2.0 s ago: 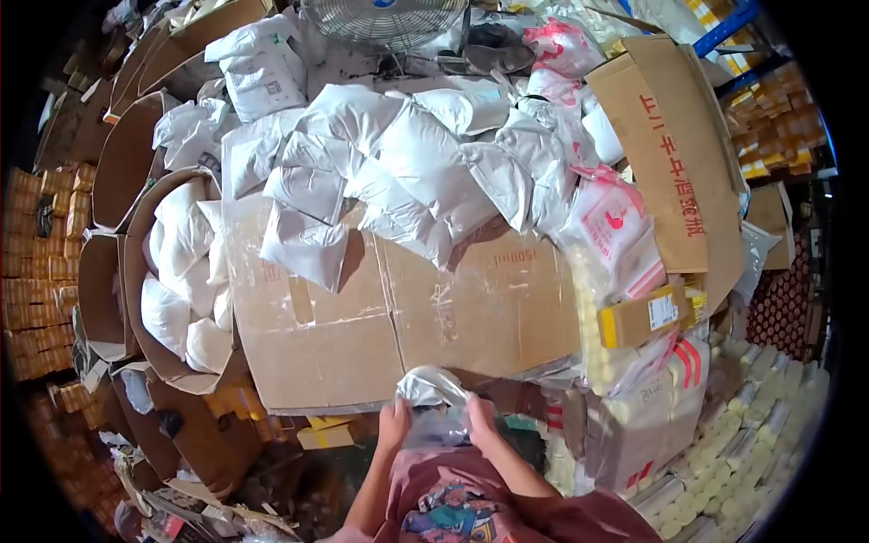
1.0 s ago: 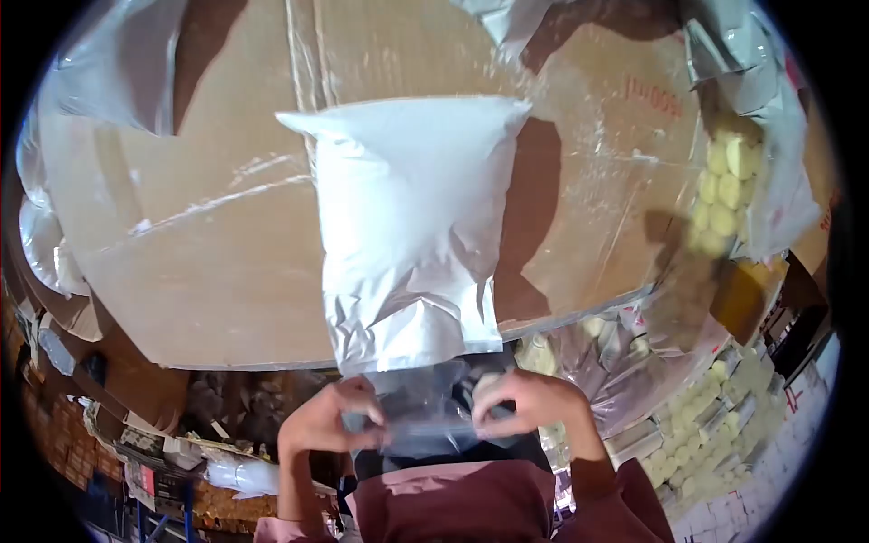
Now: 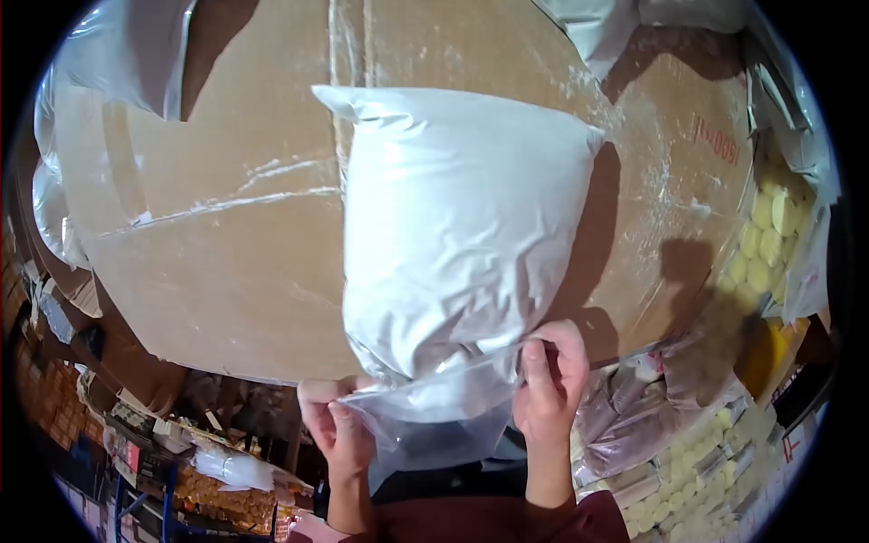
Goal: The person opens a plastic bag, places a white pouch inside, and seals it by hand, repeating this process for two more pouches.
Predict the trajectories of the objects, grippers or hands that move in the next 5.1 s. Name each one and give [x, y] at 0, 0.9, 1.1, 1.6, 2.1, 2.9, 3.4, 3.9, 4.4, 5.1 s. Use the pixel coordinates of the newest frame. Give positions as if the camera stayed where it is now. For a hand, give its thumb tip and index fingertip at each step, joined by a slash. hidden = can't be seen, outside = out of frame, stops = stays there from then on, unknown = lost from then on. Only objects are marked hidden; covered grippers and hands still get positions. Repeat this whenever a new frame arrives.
white powder pouch: [455, 238] [477, 159] [474, 160] [458, 205] [464, 365] [486, 375] [487, 378] [489, 371] [502, 342] [467, 386]
clear zip bag: [434, 421] [377, 479] [456, 468] [433, 400] [452, 458] [501, 474] [524, 456] [525, 474] [544, 462] [479, 478]
left hand: [338, 401]/[337, 394] [248, 65]/[204, 126] [306, 53]/[251, 94] [362, 124]/[373, 172] [390, 359]/[375, 376] [423, 406]/[402, 395] [413, 375]/[406, 367] [447, 368]/[454, 349] [474, 416]/[449, 391] [420, 437]/[399, 383]
right hand: [529, 348]/[531, 342] [695, 237]/[708, 240] [714, 169]/[714, 167] [605, 211]/[582, 204] [583, 342]/[578, 358] [564, 381]/[593, 366] [561, 308]/[566, 307] [549, 358]/[568, 342] [550, 405]/[563, 362] [529, 421]/[519, 382]

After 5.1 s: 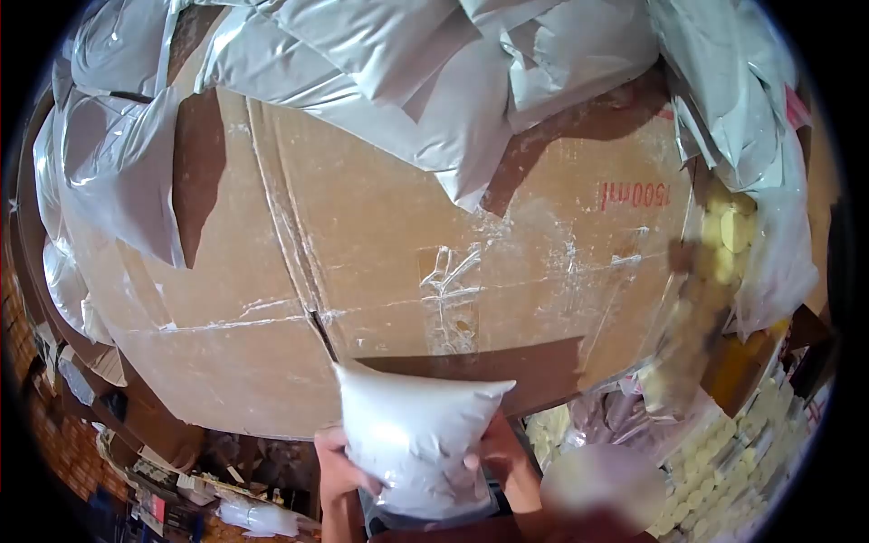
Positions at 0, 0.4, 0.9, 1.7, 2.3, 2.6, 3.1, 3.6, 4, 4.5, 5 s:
white powder pouch: [418, 434] [412, 479] outside outside [392, 495] [392, 507] outside outside outside outside outside
clear zip bag: [428, 500] [420, 508] [406, 525] outside [407, 512] [394, 490] outside outside outside outside outside
left hand: [385, 471]/[370, 435] [342, 523]/[358, 503] outside outside [352, 512]/[349, 497] [355, 516]/[322, 497] outside outside outside outside outside
right hand: [456, 459]/[451, 431] [491, 506]/[479, 499] outside outside [462, 505]/[462, 491] [444, 507]/[453, 492] outside outside outside outside outside

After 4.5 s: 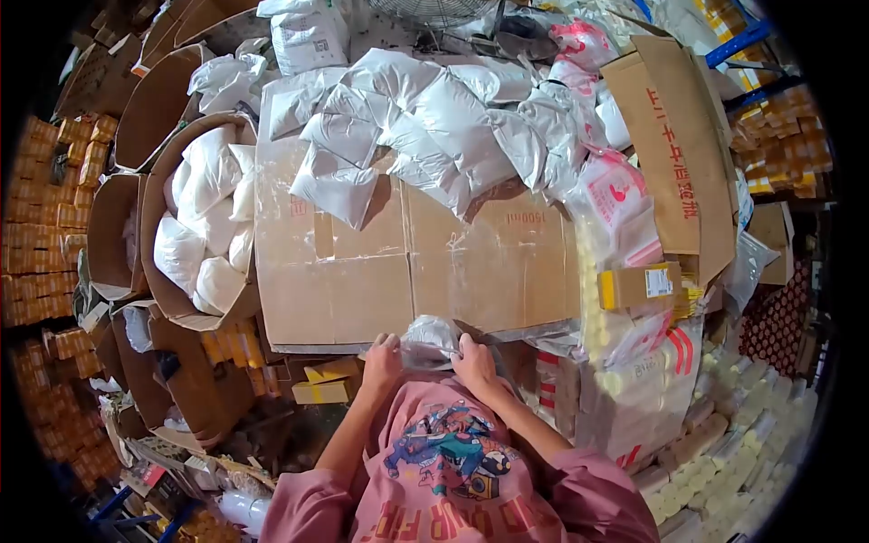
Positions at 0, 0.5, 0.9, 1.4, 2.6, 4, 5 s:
white powder pouch: [430, 338] [429, 339] [421, 342] [420, 348] [429, 344] [435, 246] [433, 274]
clear zip bag: [429, 353] [427, 351] [419, 350] [420, 356] [428, 352] [435, 256] [433, 287]
left hand: [395, 350]/[396, 345] [395, 348]/[392, 345] [391, 347]/[390, 344] [388, 348]/[385, 346] [392, 354]/[390, 359] [404, 289]/[402, 291] [454, 334]/[452, 328]
right hand: [458, 354]/[463, 348] [453, 358]/[462, 348] [436, 355]/[441, 343] [450, 356]/[455, 349] [470, 357]/[474, 358] [466, 294]/[468, 292] [457, 317]/[462, 322]

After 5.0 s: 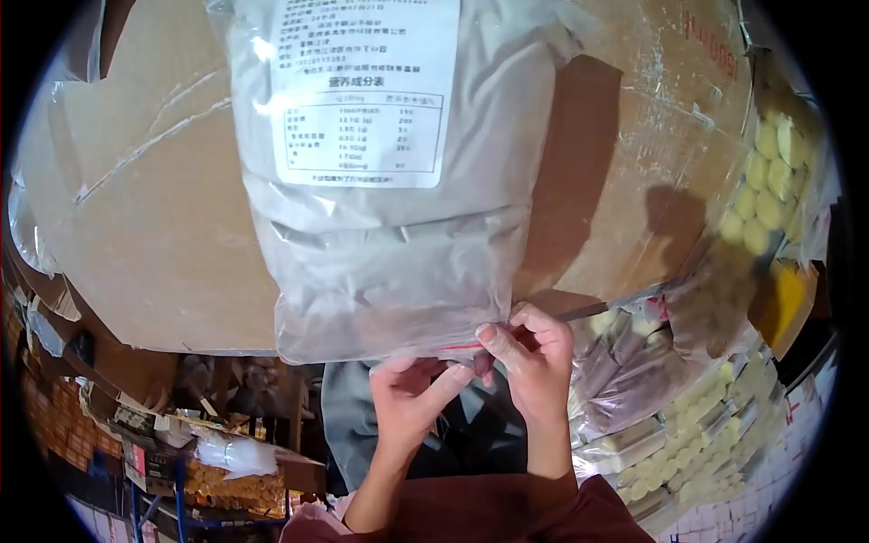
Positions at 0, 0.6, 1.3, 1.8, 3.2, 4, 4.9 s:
white powder pouch: [394, 143] [395, 149] [415, 156] [422, 146] hidden hidden hidden
clear zip bag: [394, 190] [394, 194] [409, 196] [416, 193] hidden hidden hidden
left hand: [463, 374]/[457, 344] [478, 346]/[469, 322] [451, 354]/[449, 345] [302, 347]/[307, 354] unknown
right hand: [481, 331]/[494, 343] [490, 332]/[507, 346] [479, 339]/[486, 362] [496, 335]/[493, 361] outside unknown

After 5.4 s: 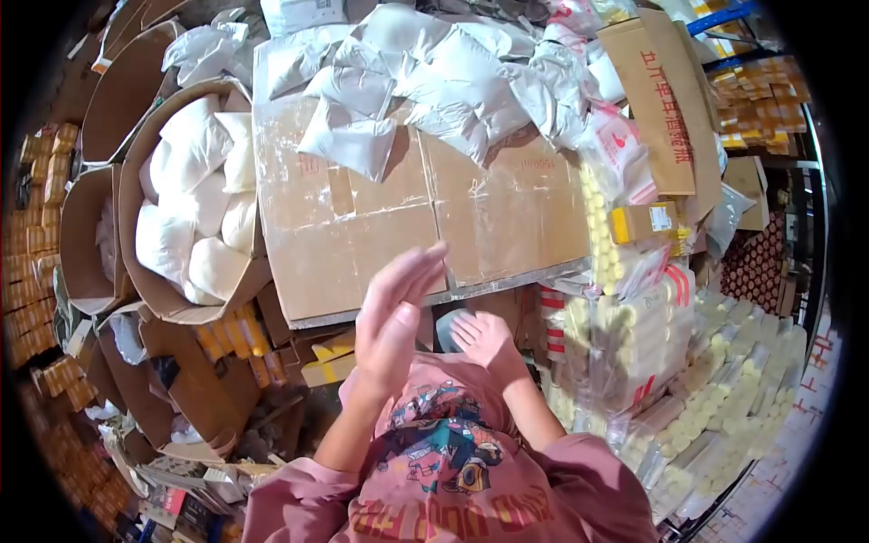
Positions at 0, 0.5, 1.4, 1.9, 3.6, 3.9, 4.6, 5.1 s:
left hand: [422, 306]/[438, 254] [514, 279]/[520, 242] [456, 322]/[465, 303] [435, 352]/[463, 321] [499, 299]/[481, 274] [423, 335]/[424, 317] [347, 382]/[342, 368] [318, 355]/[323, 356]
right hand: [484, 309]/[461, 309] [514, 277]/[495, 274] [440, 314]/[425, 308] [460, 282]/[465, 274] [461, 285]/[460, 263] [463, 325]/[440, 315] [507, 359]/[509, 347] [541, 360]/[537, 365]

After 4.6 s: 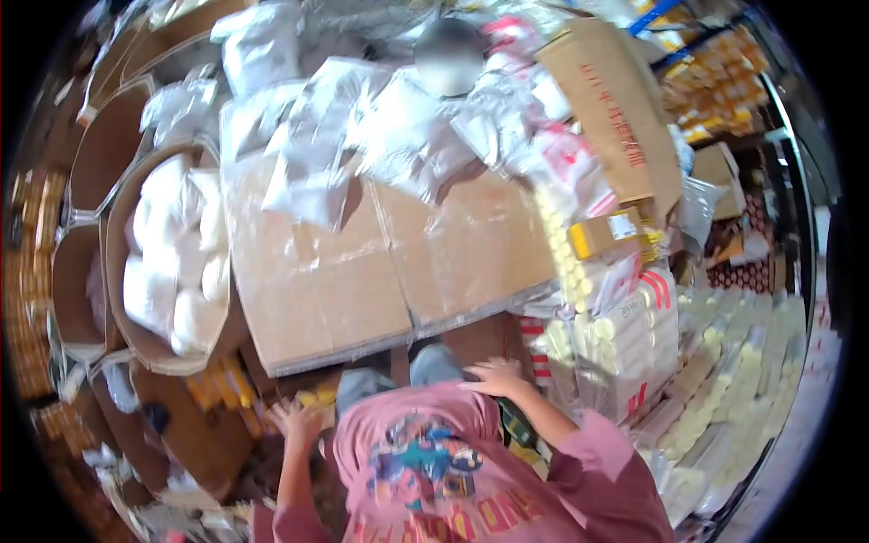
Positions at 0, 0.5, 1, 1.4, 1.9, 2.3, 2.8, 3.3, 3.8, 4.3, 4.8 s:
white powder pouch: [310, 190] [310, 190] [310, 190] [310, 190] [304, 193] [305, 189] [311, 188] [376, 284] stops
clear zip bag: hidden hidden hidden hidden hidden hidden hidden hidden [603, 185] [595, 161] [445, 351]
left hand: [319, 420]/[315, 408] [295, 398]/[301, 399] [417, 252]/[423, 254] [340, 207]/[344, 202] [337, 204]/[339, 201] [336, 198]/[339, 201] [293, 196]/[298, 205] [356, 326]/[358, 327] [359, 276]/[353, 277] [369, 363]/[362, 359] [432, 335]/[429, 318]
right hand: [473, 387]/[475, 376] [516, 386]/[514, 391] [518, 327]/[513, 329] [547, 368]/[543, 372] [528, 375]/[526, 377] [519, 369]/[517, 375] [566, 269]/[565, 273] [585, 192]/[589, 201] [597, 172]/[595, 175] [575, 175]/[578, 163] [438, 325]/[434, 318]

